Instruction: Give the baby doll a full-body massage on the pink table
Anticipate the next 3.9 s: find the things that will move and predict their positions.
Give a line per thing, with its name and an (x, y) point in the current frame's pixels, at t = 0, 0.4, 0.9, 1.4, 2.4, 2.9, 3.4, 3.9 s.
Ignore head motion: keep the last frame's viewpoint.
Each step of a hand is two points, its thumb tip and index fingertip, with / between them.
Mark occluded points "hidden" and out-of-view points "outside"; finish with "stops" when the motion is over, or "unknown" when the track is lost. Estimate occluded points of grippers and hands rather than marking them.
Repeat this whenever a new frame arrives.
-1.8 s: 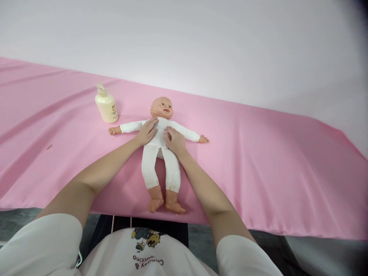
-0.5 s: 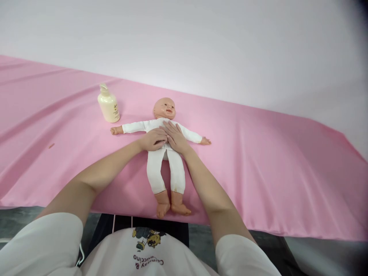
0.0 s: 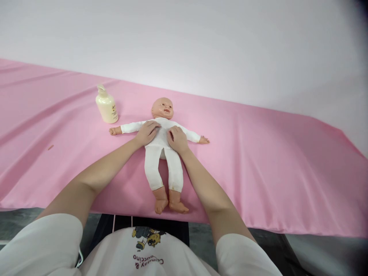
left hand: (157, 129)/(162, 128) (158, 130)/(163, 126) (157, 129)/(160, 121) (155, 127)/(156, 120) (162, 140)/(169, 126) (156, 129)/(160, 120) (153, 128)/(156, 120) (153, 128)/(156, 120)
right hand: (168, 133)/(167, 134) (160, 141)/(164, 146) (163, 135)/(166, 141) (170, 129)/(169, 122) (165, 132)/(161, 125) (159, 138)/(164, 128) (143, 155)/(136, 147) (154, 139)/(151, 128)

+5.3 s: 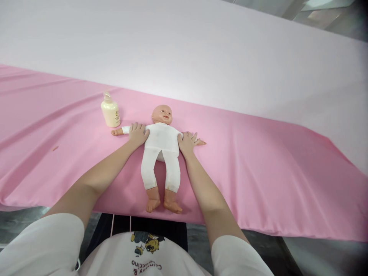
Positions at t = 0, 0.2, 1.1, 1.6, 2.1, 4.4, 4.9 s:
left hand: (148, 130)/(147, 127) (146, 129)/(145, 127) (146, 130)/(149, 129) (150, 133)/(146, 135) (150, 133)/(147, 123) unknown
right hand: (181, 135)/(182, 133) (182, 135)/(182, 134) (184, 134)/(201, 129) (183, 133)/(198, 129) (181, 132)/(194, 125) (187, 129)/(199, 122) (189, 131)/(203, 123)

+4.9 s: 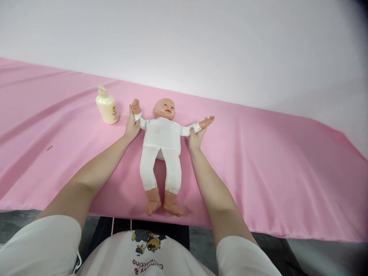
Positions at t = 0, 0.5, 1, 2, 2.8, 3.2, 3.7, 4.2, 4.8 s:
left hand: (144, 117)/(132, 102) (151, 127)/(150, 113) (150, 125)/(148, 110) (149, 122)/(142, 104) (153, 125)/(156, 117) (153, 125)/(156, 119) (144, 118)/(144, 109) (141, 116)/(130, 102) (147, 125)/(156, 118)
right hand: (192, 127)/(208, 118) (183, 129)/(183, 121) (182, 131)/(179, 121) (184, 127)/(195, 114) (176, 131)/(176, 121) (176, 131)/(175, 122) (189, 127)/(192, 117) (189, 126)/(198, 116) (181, 131)/(175, 123)

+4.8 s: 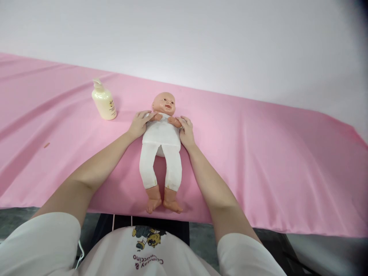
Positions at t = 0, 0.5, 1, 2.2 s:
left hand: (146, 120)/(155, 114) (147, 120)/(154, 112) (147, 117)/(130, 99) (146, 120)/(148, 109)
right hand: (181, 127)/(175, 119) (180, 127)/(179, 117) (181, 123)/(201, 111) (181, 125)/(183, 117)

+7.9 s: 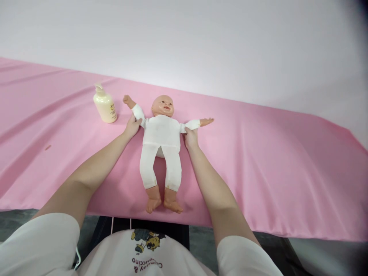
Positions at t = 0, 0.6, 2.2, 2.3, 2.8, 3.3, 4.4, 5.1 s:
left hand: (142, 120)/(142, 111) (146, 122)/(144, 107) (145, 119)/(143, 111) (144, 118)/(138, 107) (143, 124)/(145, 115) (145, 120)/(142, 109) (143, 125)/(144, 116) (146, 122)/(141, 122)
right hand: (184, 128)/(188, 122) (183, 128)/(183, 117) (181, 125)/(178, 127) (181, 125)/(180, 123) (181, 130)/(182, 128) (183, 126)/(188, 118) (181, 129)/(185, 123) (181, 126)/(185, 120)

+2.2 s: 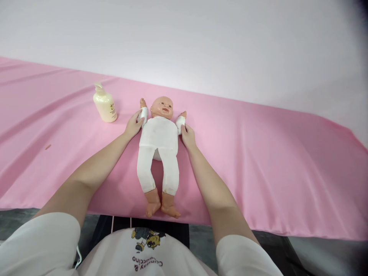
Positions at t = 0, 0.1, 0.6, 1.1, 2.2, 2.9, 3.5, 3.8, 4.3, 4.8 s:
left hand: (145, 118)/(142, 110) (143, 118)/(138, 107) (143, 123)/(145, 114) (144, 120)/(142, 108) (143, 124)/(144, 115) (146, 121)/(141, 122) (144, 125)/(146, 120) stops
right hand: (181, 124)/(178, 127) (181, 124)/(180, 122) (180, 129)/(182, 127) (183, 125)/(188, 117) (181, 129)/(185, 122) (181, 125)/(185, 119) (181, 129)/(183, 127) (181, 126)/(185, 123) stops

